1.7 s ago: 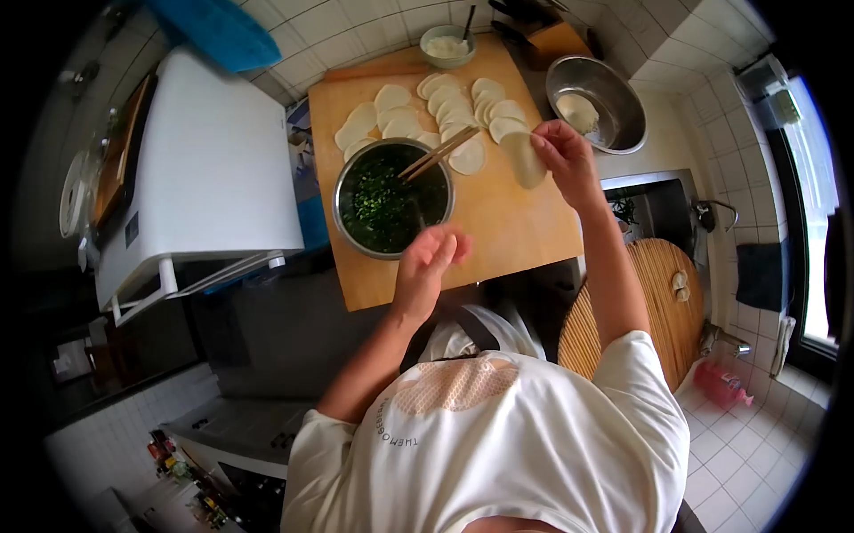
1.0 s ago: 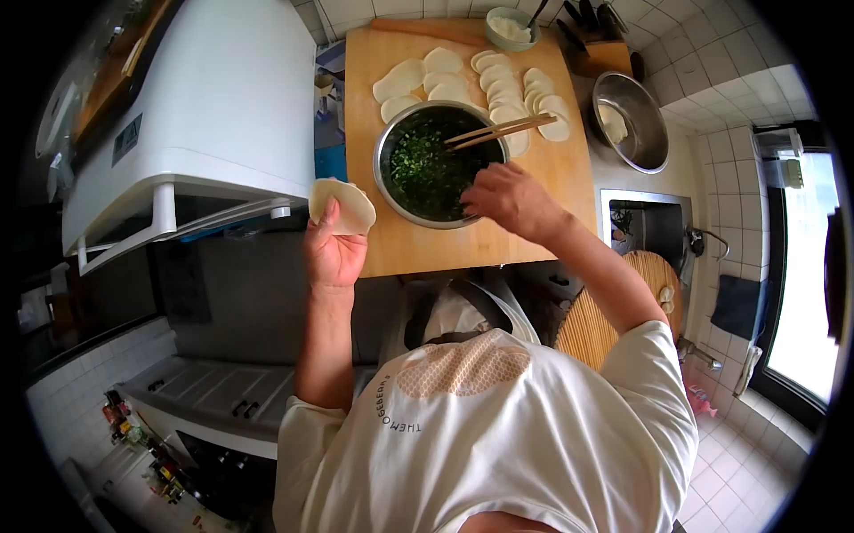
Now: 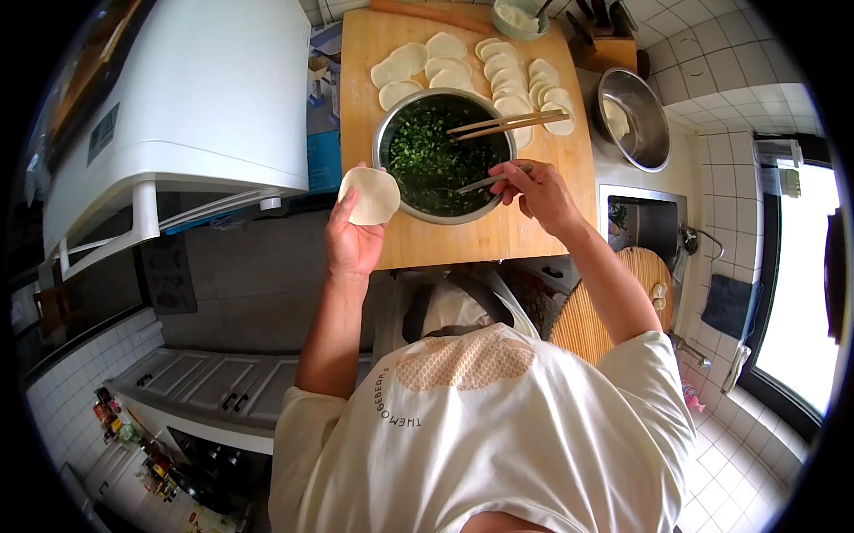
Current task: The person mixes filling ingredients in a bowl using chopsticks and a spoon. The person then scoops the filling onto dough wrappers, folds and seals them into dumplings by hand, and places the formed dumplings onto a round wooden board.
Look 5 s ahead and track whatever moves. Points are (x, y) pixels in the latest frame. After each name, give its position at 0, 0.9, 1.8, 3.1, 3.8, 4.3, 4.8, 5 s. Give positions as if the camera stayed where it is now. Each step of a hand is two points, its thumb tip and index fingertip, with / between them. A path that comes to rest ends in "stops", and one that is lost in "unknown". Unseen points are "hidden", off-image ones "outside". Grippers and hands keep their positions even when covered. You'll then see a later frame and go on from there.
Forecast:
round dough wrapper (dumpling): (370, 196) (412, 169) (430, 179) (450, 199) (491, 235) (478, 239) (494, 236) (506, 239)
metal spoon: (478, 184) (448, 184) (469, 190) stops
left hand: (350, 189)/(362, 167) (364, 152)/(411, 139) (389, 163)/(424, 151) (475, 206)/(466, 179) (502, 236)/(487, 209) (489, 241)/(489, 206) (483, 215)/(496, 213) (501, 211)/(512, 217)
right hand: (506, 165)/(492, 176) (485, 220)/(476, 202) (493, 226)/(480, 204) (470, 184)/(470, 166) (512, 267)/(470, 180) (488, 230)/(476, 188) (506, 219)/(467, 186) (517, 210)/(463, 179)

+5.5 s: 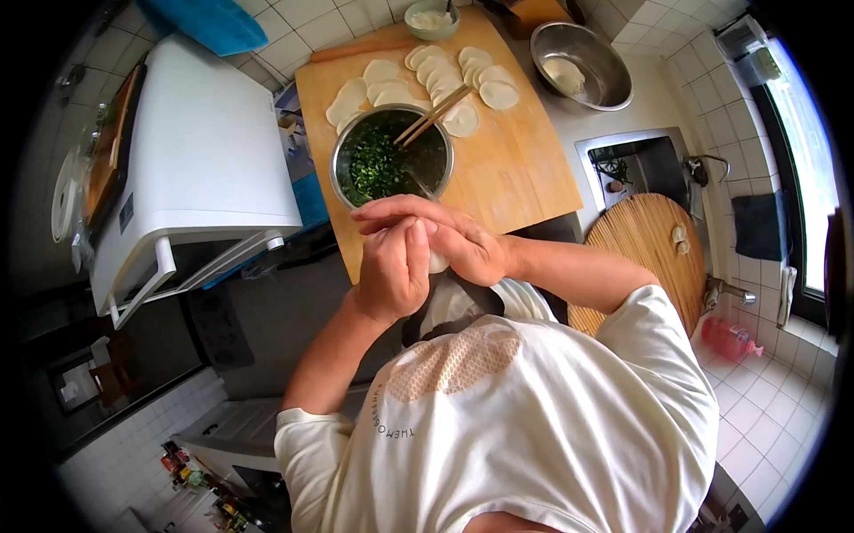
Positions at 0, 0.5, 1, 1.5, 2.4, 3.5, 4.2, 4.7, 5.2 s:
round dough wrapper (dumpling): (436, 259) (454, 250) (431, 193) (433, 188) (493, 184) (544, 182) (634, 212) (694, 264) (687, 259)
left hand: (420, 228)/(430, 233) (438, 215)/(449, 222) (375, 167)/(446, 169) (356, 161)/(428, 150) (447, 149)/(501, 168) (486, 146)/(540, 161) (606, 173)/(623, 196) (610, 222)/(614, 228) (584, 226)/(587, 226)
right hand: (426, 229)/(371, 208) (443, 217)/(393, 202) (448, 195)/(417, 137) (426, 209)/(426, 169) (496, 196)/(496, 184) (546, 202)/(556, 177) (624, 221)/(628, 214) (696, 261)/(693, 265) (691, 254)/(692, 262)

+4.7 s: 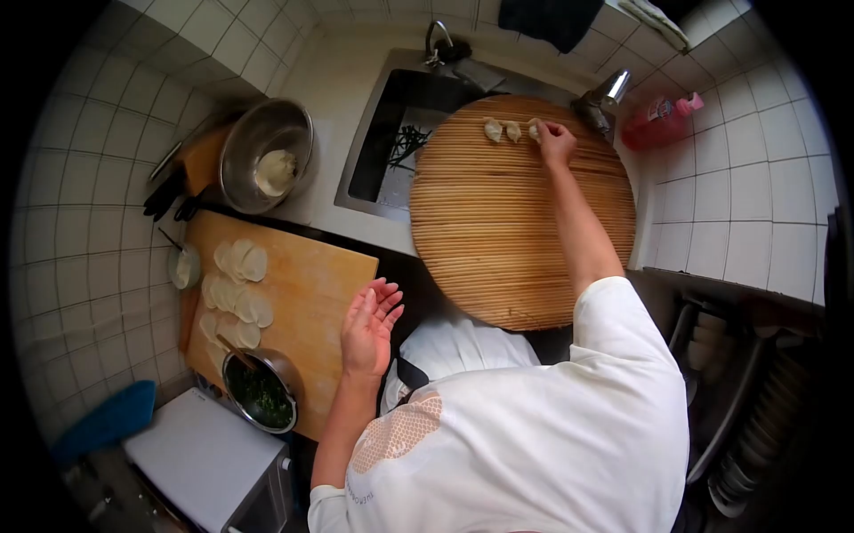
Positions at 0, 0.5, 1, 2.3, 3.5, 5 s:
round dough wrapper (dumpling): (255, 264) (255, 264) (255, 264) (252, 267) (281, 451) (282, 440)
left hand: (365, 293)/(381, 280) (356, 319)/(365, 307) (343, 344)/(329, 330) (331, 353)/(316, 340) (268, 461)/(263, 447) (269, 455)/(264, 437)
right hand: (539, 121)/(542, 125) (529, 121)/(540, 122) (307, 290)/(285, 264) (245, 257)/(240, 250) (277, 401)/(269, 403) (266, 397)/(267, 392)

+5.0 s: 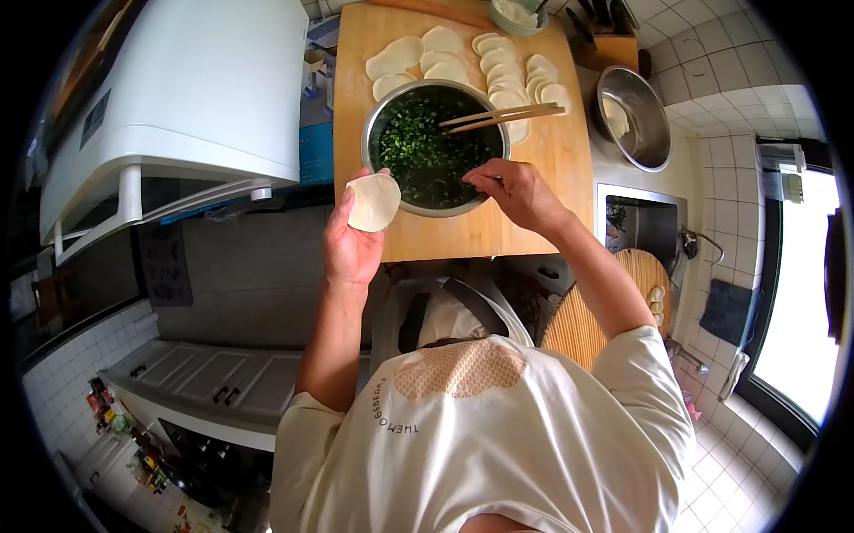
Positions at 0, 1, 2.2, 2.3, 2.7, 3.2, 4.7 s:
round dough wrapper (dumpling): (371, 201) (358, 191) (382, 182) (396, 176) (413, 158) (410, 157) (382, 178)
metal spoon: hidden (475, 166) (477, 157) (474, 156) (450, 183) (455, 177) (475, 158)
left hand: (346, 191)/(367, 170) (322, 181)/(349, 160) (342, 169)/(375, 155) (353, 159)/(388, 147) (362, 146)/(407, 130) (357, 149)/(403, 131) (331, 174)/(374, 155)
right hand: (479, 178)/(473, 173) (517, 152)/(501, 160) (534, 144)/(513, 152) (535, 147)/(510, 152) (486, 219)/(478, 207) (500, 212)/(488, 201) (534, 157)/(510, 162)

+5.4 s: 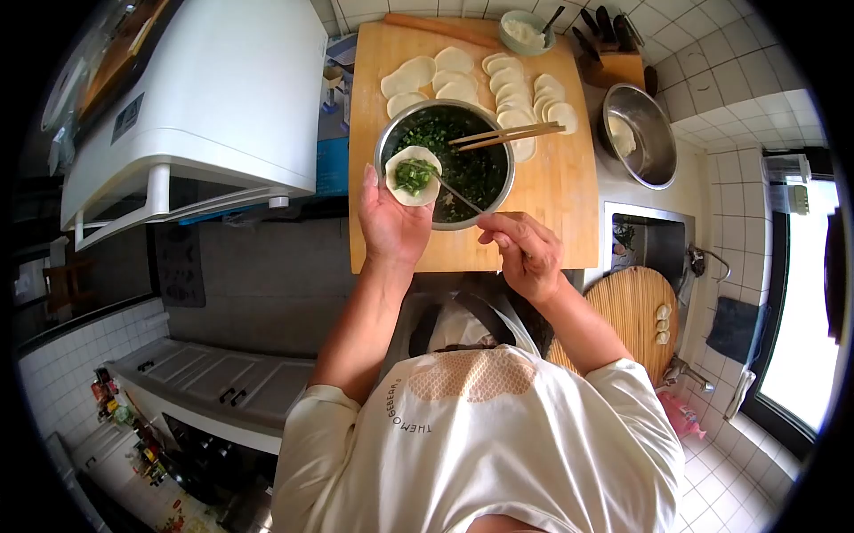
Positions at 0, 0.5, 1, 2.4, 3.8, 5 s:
round dough wrapper (dumpling): (414, 176) (416, 190) (449, 194) (473, 231) (501, 221) (536, 210)
left hand: (366, 167)/(407, 150) (357, 180)/(407, 157) (403, 182)/(451, 159) (478, 234)/(474, 202) (503, 191)/(509, 204) (505, 172)/(554, 189)
right hand: (492, 231)/(486, 217) (474, 230)/(467, 214) (466, 234)/(452, 219) (485, 279)/(459, 174) (511, 185)/(462, 160) (517, 239)/(554, 149)

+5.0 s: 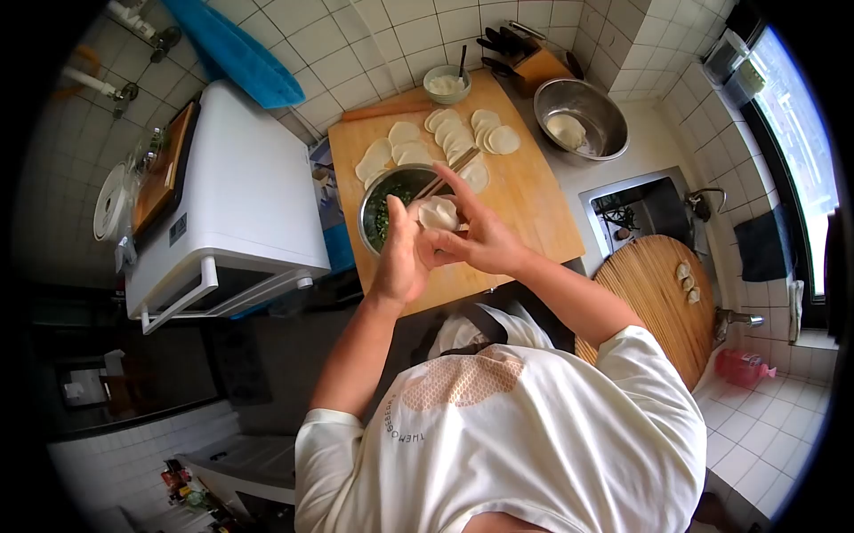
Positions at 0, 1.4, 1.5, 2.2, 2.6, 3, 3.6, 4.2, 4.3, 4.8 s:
round dough wrapper (dumpling): (436, 215) hidden hidden (518, 217) (558, 229) (652, 269) (701, 308) stops
left hand: (388, 199)/(449, 195) (426, 208)/(479, 208) (434, 204)/(488, 206) (472, 194)/(516, 195) (520, 203)/(558, 210) (618, 241)/(623, 248) (578, 269)/(581, 267) (545, 270)/(551, 268) (540, 272)/(546, 270) (475, 286)/(483, 278)
right hand: (432, 240)/(438, 168) (472, 238)/(465, 223) (474, 239)/(467, 226) (526, 238)/(537, 214) (569, 248)/(579, 231) (658, 277)/(656, 272) (705, 308)/(703, 311) (660, 231)/(665, 227) (587, 182)/(589, 173) (503, 126)/(502, 122)

